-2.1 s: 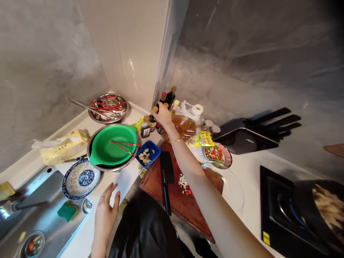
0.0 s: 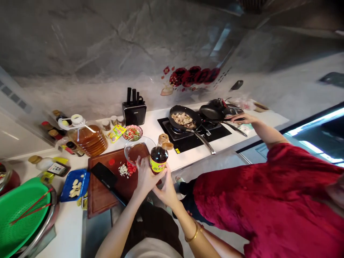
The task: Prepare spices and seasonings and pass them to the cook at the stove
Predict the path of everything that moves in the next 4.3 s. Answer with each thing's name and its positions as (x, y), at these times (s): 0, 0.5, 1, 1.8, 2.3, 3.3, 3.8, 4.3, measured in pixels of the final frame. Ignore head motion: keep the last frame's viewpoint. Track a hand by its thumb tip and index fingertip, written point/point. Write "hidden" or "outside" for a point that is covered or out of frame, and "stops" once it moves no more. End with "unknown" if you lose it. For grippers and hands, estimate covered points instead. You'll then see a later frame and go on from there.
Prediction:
dark soy sauce bottle with yellow label: (158, 159) (208, 147) (217, 132) (216, 125) (215, 122) hidden (217, 118) (220, 112)
left hand: (164, 168)/(157, 160) (191, 162)/(189, 148) (165, 147)/(166, 144) (160, 149)/(161, 145) (159, 149)/(161, 146) stops
right hand: (154, 181)/(165, 161) (197, 154)/(211, 146) (208, 138)/(219, 131) unknown

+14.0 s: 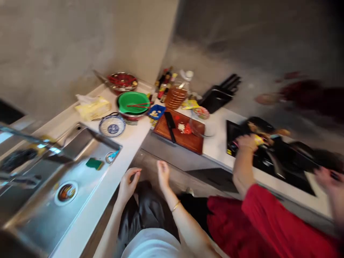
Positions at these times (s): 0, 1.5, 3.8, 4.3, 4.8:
dark soy sauce bottle with yellow label: (257, 140) (257, 140) (186, 169) (153, 169) (157, 150)
left hand: (139, 172)/(142, 170) (163, 182)/(161, 177) (184, 191)/(177, 171) (151, 177)/(153, 180) (153, 144)/(156, 145)
right hand: (159, 162)/(157, 164) (164, 186)/(160, 187) (176, 177)/(185, 170) unknown

